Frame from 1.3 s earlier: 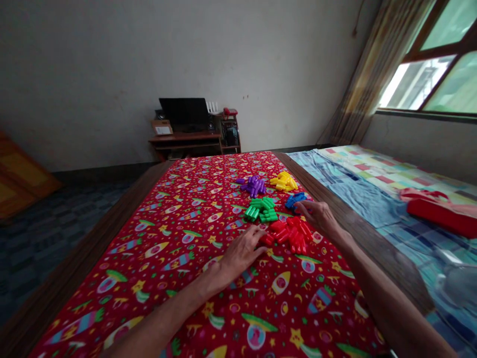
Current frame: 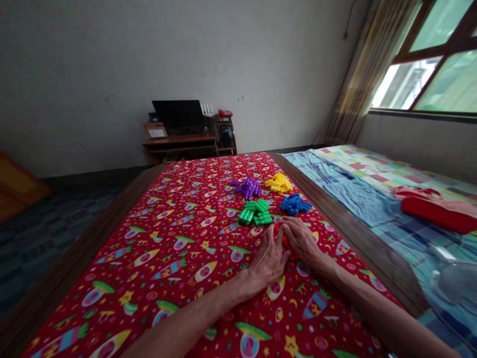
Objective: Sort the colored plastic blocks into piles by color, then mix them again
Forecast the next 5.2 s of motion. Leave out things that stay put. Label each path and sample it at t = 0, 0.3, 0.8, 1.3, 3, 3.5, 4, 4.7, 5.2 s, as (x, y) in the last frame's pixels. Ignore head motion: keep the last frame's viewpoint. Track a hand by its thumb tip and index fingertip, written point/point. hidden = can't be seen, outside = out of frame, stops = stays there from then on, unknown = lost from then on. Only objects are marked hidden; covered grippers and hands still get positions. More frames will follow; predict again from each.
red plastic blocks: (282, 236) (282, 236) (285, 242) (285, 242) (285, 242) (285, 242) (282, 244) (211, 229) (200, 231)
green plastic blocks: (256, 213) (256, 213) (256, 213) (256, 213) (247, 231) (254, 237) (249, 243) (205, 249) (194, 226)
yellow plastic blocks: (279, 183) (279, 183) (279, 183) (279, 183) (207, 216) (204, 220) (204, 220) (176, 216) (168, 216)
purple plastic blocks: (247, 188) (247, 188) (247, 188) (247, 188) (200, 217) (184, 230) (181, 232) (160, 248) (156, 255)
blue plastic blocks: (295, 204) (295, 204) (295, 204) (295, 204) (258, 194) (257, 206) (242, 218) (187, 217) (175, 218)
left hand: (288, 250)/(283, 227) (288, 251)/(283, 227) (186, 216)/(177, 202) (115, 234)/(105, 226) unknown
right hand: (286, 229)/(278, 224) (287, 224)/(279, 219) (320, 180)/(310, 188) (324, 184)/(314, 190) (194, 198)/(190, 208) (255, 187)/(250, 195) (281, 214)/(274, 204) (207, 200)/(203, 203) (215, 178)/(215, 187)

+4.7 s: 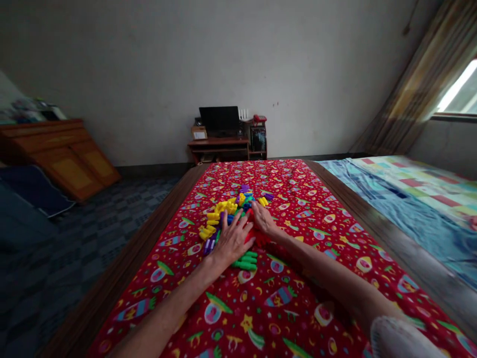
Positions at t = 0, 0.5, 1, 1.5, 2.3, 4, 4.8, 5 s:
red plastic blocks: (252, 231) (241, 231) (256, 233) (228, 227) (227, 228) (227, 228) (232, 234) (232, 234)
green plastic blocks: (243, 249) (233, 225) (233, 225) (227, 245) (229, 246) (229, 246) (230, 254) (229, 253)
yellow plastic blocks: (221, 213) (212, 211) (203, 210) (208, 206) (198, 218) (210, 218) (213, 209) (222, 211)
purple plastic blocks: (212, 242) (207, 247) (200, 215) (204, 250) (202, 252) (202, 252) (208, 263) (208, 262)
blue plastic blocks: (235, 217) (224, 215) (239, 222) (232, 217) (217, 218) (217, 218) (222, 238) (223, 236)
left hand: (253, 236)/(254, 226) (261, 274)/(269, 252) (228, 225)/(233, 208) (216, 250)/(211, 219) (198, 195)/(199, 192) (188, 230)/(184, 218) (213, 189)/(216, 190) (235, 190)/(237, 194)
right hand: (252, 202)/(245, 204) (256, 181)/(254, 190) (222, 196)/(216, 207) (249, 241)/(243, 215) (226, 185)/(228, 186) (238, 204)/(237, 199) (292, 206)/(288, 206) (292, 208)/(289, 207)

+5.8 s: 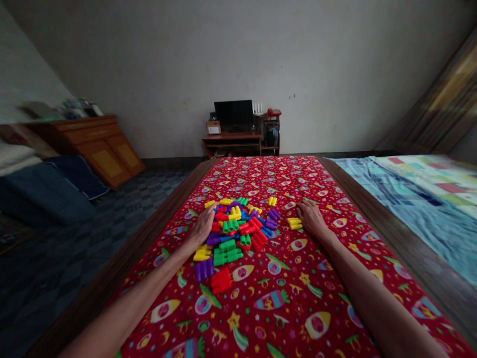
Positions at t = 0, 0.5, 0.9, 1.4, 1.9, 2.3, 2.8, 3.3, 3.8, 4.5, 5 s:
red plastic blocks: (246, 233) (276, 241) (276, 241) (279, 243) (286, 245) (279, 232) (273, 214) (263, 223) (262, 231) (265, 235) (265, 235)
green plastic blocks: (230, 247) (256, 249) (256, 249) (260, 249) (273, 241) (270, 233) (258, 207) (255, 225) (255, 222) (259, 222) (259, 222)
yellow plastic blocks: (234, 214) (275, 211) (275, 207) (281, 205) (282, 202) (281, 202) (284, 199) (278, 196) (289, 223) (292, 219) (292, 219)
purple plastic blocks: (207, 258) (245, 239) (245, 239) (246, 238) (245, 231) (245, 224) (233, 221) (246, 205) (236, 225) (235, 230) (235, 230)
blue plastic blocks: (250, 227) (261, 227) (261, 227) (261, 227) (277, 227) (275, 225) (258, 204) (261, 207) (261, 213) stops
left hand: (213, 212)/(219, 207) (232, 191)/(235, 187) (254, 189)/(258, 187) (239, 283)/(255, 258) (261, 240)/(268, 215) (315, 289)/(325, 278) (277, 226)/(282, 215) (240, 210)/(241, 200) (253, 189)/(259, 192) (225, 200)/(226, 194) (217, 200)/(216, 193)
right hand: (297, 209)/(295, 207) (297, 209)/(294, 207) (302, 207)/(294, 204) (304, 207)/(295, 204) (302, 206)/(295, 207) (304, 207)/(296, 206) (303, 203)/(296, 200) (283, 201)/(276, 197) (272, 190)/(268, 196) (314, 202)/(314, 195) (306, 197)/(301, 191)

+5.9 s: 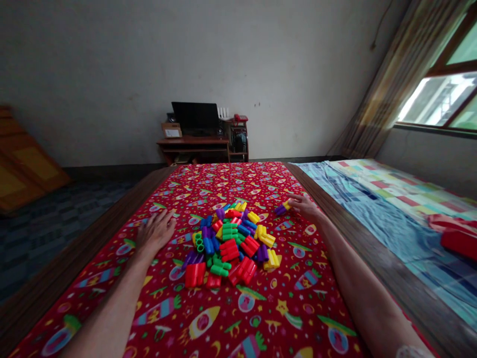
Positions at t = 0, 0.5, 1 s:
single yellow plastic block: (287, 205) (253, 208) (302, 197)
left hand: (172, 220)/(173, 211) (222, 215)/(227, 209) (178, 208)/(191, 207)
right hand: (289, 201)/(286, 199) (258, 203)/(253, 202) (305, 195)/(304, 194)

